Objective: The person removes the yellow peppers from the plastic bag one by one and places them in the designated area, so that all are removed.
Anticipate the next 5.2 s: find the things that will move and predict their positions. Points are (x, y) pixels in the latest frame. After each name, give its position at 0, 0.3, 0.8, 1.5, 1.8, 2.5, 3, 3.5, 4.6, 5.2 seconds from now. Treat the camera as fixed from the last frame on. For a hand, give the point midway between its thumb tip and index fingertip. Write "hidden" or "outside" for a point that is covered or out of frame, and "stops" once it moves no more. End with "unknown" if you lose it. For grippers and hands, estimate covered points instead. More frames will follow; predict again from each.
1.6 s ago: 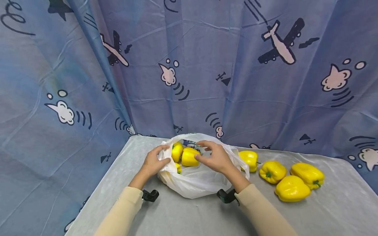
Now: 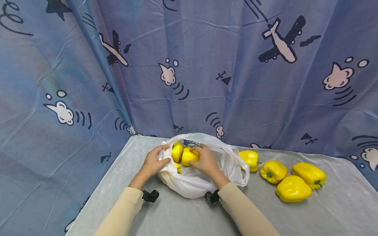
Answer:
yellow bell pepper: (190, 157) (190, 157) (190, 157) (190, 157) (190, 157) (194, 161) (196, 162) (197, 159) (207, 153) (217, 151)
right hand: (196, 156) (196, 156) (196, 156) (196, 157) (196, 157) (200, 160) (202, 160) (204, 158) (215, 152) (226, 151)

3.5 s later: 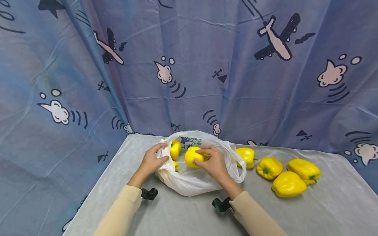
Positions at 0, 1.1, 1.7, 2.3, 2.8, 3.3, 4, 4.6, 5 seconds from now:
yellow bell pepper: (194, 157) (204, 151) (214, 149) (228, 148) (238, 149) (244, 153) (257, 159) (260, 166) (259, 169)
right hand: (201, 156) (212, 150) (223, 148) (240, 148) (250, 149) (257, 153) (268, 160) (270, 166) (268, 170)

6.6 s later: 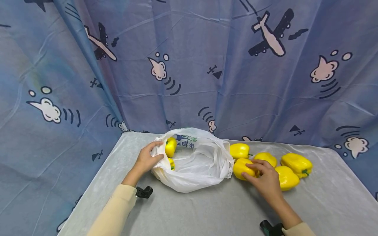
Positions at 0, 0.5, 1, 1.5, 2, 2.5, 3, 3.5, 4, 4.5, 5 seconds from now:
right hand: (251, 169) (252, 170) (255, 168) (254, 161) (257, 153) (252, 148) (242, 146) (232, 143) (218, 142) (203, 144) (192, 145)

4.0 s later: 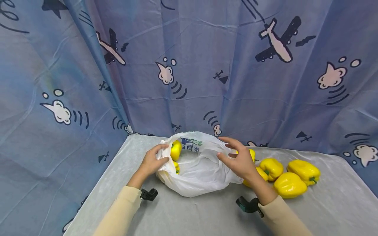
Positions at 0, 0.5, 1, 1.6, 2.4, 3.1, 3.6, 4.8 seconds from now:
right hand: (224, 146) (209, 148) (198, 149) (189, 153) (180, 160) (178, 165) (177, 165) (186, 166)

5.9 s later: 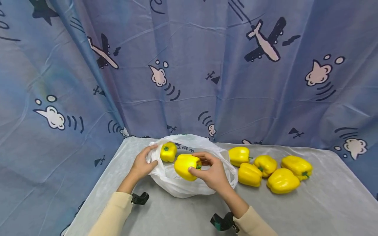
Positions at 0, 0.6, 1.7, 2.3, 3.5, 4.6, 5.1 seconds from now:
yellow bell pepper: (187, 167) (198, 162) (220, 154) (233, 161) (250, 173) (250, 192) (245, 196)
right hand: (197, 162) (208, 158) (232, 150) (245, 156) (262, 168) (260, 187) (255, 191)

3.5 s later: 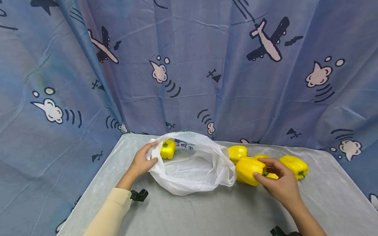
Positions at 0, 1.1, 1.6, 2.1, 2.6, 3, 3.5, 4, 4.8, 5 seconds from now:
yellow bell pepper: (250, 171) (249, 190) (244, 194) (246, 194) stops
right hand: (261, 167) (258, 185) (253, 189) (256, 189) (258, 180) (246, 164) (221, 150) (201, 141) (182, 145) (180, 148)

